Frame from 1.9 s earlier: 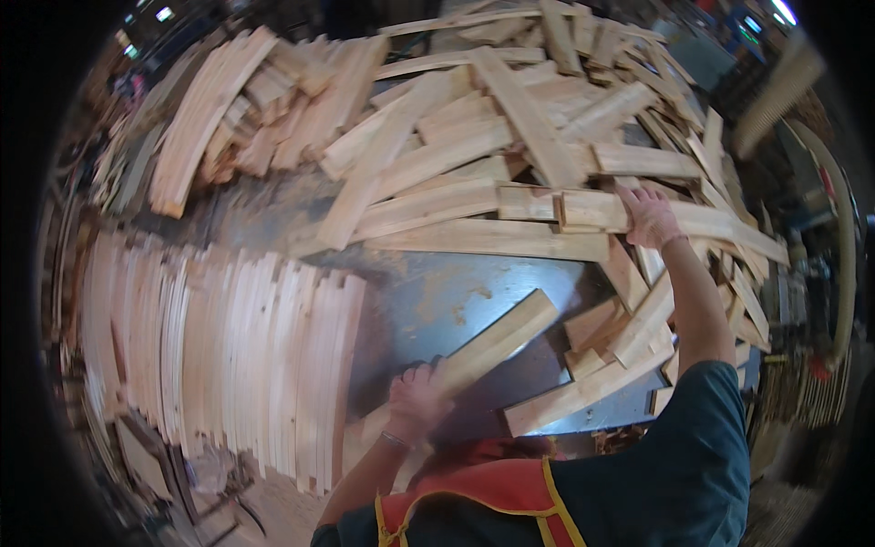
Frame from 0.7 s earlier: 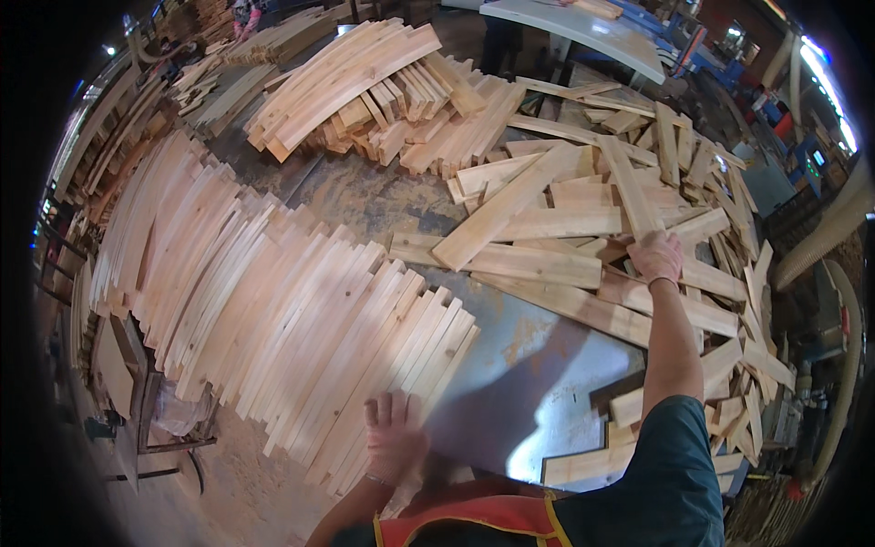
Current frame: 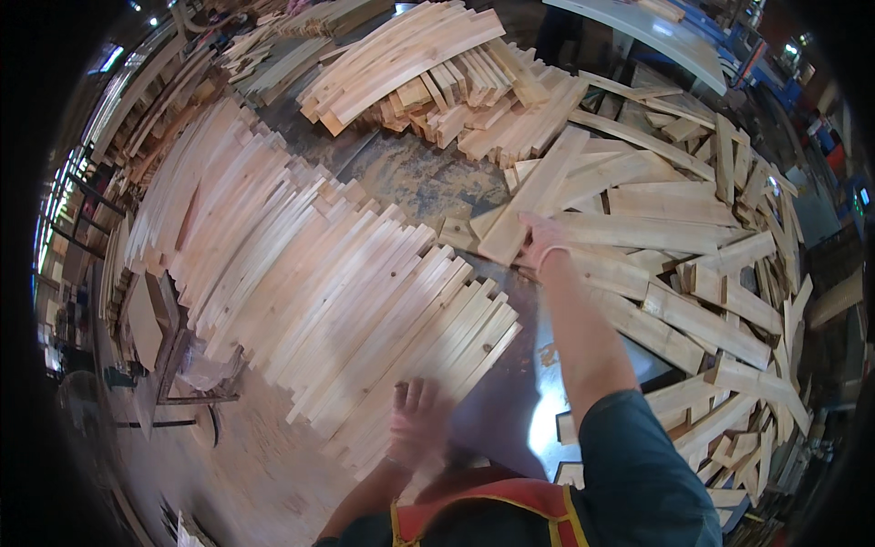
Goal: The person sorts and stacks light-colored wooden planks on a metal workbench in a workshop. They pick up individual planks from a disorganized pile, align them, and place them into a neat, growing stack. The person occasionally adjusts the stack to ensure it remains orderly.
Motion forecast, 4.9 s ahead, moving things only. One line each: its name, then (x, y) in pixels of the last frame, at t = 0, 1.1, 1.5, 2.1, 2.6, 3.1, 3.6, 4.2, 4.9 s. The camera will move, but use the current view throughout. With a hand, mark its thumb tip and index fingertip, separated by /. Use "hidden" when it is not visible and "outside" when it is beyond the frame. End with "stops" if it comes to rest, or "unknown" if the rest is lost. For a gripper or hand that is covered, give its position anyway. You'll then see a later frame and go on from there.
wide pale wooden plank: (536, 194) (573, 383) (562, 366) (479, 394) hidden hidden hidden hidden hidden
pale wooden plank: hidden (676, 353) (665, 366) (493, 395) hidden hidden hidden hidden hidden
pale wooden plank: hidden (653, 413) (653, 413) (645, 418) (567, 456) (529, 444) (490, 416) hidden hidden
long pale wooden plank: hidden (755, 377) (755, 377) (755, 377) (767, 347) (695, 443) (669, 494) (657, 378) (581, 469)
short pale wooden plank: hidden hidden hidden hidden hidden (704, 405) (704, 405) (702, 388) (491, 469)
left hand: (444, 417)/(446, 392) (498, 438)/(498, 401) (530, 449)/(521, 401) (447, 453)/(456, 423) (515, 482)/(528, 449) (492, 493)/(489, 464) (505, 482)/(510, 450) (509, 442)/(528, 414) (474, 481)/(495, 444)
right hand: (526, 217)/(539, 218) (670, 350)/(697, 346) (647, 374)/(670, 356) (560, 429)/(561, 395) (687, 349)/(718, 331) (604, 455)/(601, 438) (558, 499)/(552, 473) (679, 381)/(712, 372) (502, 428)/(523, 396)

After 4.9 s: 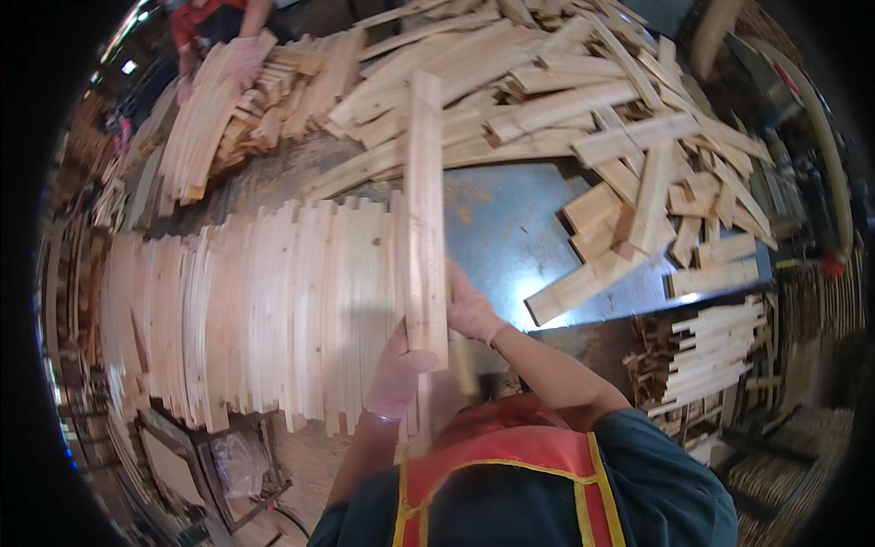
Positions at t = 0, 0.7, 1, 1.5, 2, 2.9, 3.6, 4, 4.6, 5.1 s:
short pale wooden plank: (459, 349) (601, 430) (615, 420) (659, 388) hidden hidden hidden hidden hidden hidden
medium pale wooden plank: (588, 282) (588, 282) (612, 243) (596, 235) (618, 340) hidden hidden hidden hidden hidden
bundle of pale wooden planks: hidden hidden hidden hidden (432, 327) (414, 311) (411, 255) (436, 260) (404, 307) (395, 306)
left hand: (433, 358)/(433, 316) (521, 306)/(522, 259) (551, 289)/(549, 241) (534, 275)/(531, 238) (577, 409)/(557, 375) (405, 421)/(412, 418) (410, 261)/(349, 250) (373, 299)/(317, 258) (301, 386)/(281, 379) (356, 426)/(360, 415)
right hand: (440, 305)/(443, 270) (560, 420)/(546, 414) (577, 426)/(571, 427) (636, 414)/(632, 415) (611, 395)/(592, 372) (462, 267)/(471, 251) (463, 208)/(464, 187) (500, 238)/(494, 213) (451, 317)/(447, 300) (466, 289)/(472, 275)

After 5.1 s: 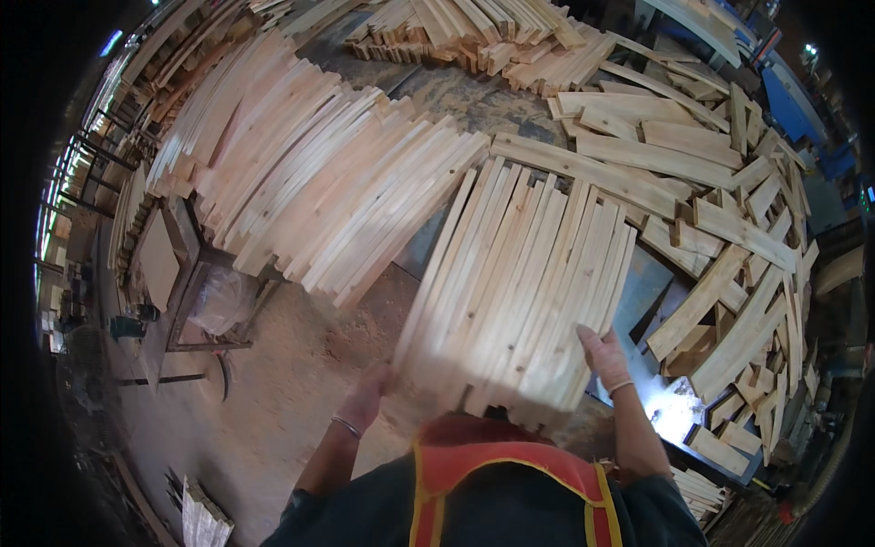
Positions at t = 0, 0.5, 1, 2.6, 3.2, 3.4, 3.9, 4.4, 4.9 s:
bundle of pale wooden planks: (513, 294) (517, 276) (480, 61) (501, 1) stops
long pale wooden plank: (585, 170) (585, 170) hidden (617, 182) (504, 215) (457, 212) (441, 199) hidden hidden
pale wooden plank: hidden hidden hidden (734, 287) (586, 270) (487, 245) (449, 214) hidden hidden
pale wooden plank: hidden hidden hidden hidden (696, 227) (696, 227) (696, 227) (684, 233) (527, 209)
short pale wooden plank: hidden hidden hidden hidden (739, 222) (739, 222) (739, 222) (718, 246) (639, 249)
left hand: (392, 363)/(398, 354) (437, 324)/(430, 271) (401, 40)/(418, 25) (544, 183)/(561, 147) (486, 263)/(483, 238) (445, 271)/(439, 249) (433, 249)/(436, 211) (616, 301)/(611, 259) (480, 288)/(464, 285)
right hand: (579, 327)/(583, 317) (587, 325)/(584, 316) (583, 102)/(578, 107) (737, 290)/(736, 299) (557, 297)/(564, 285) (465, 298)/(472, 286) (597, 250)/(602, 242) (739, 266)/(734, 269) (656, 261)/(657, 249)

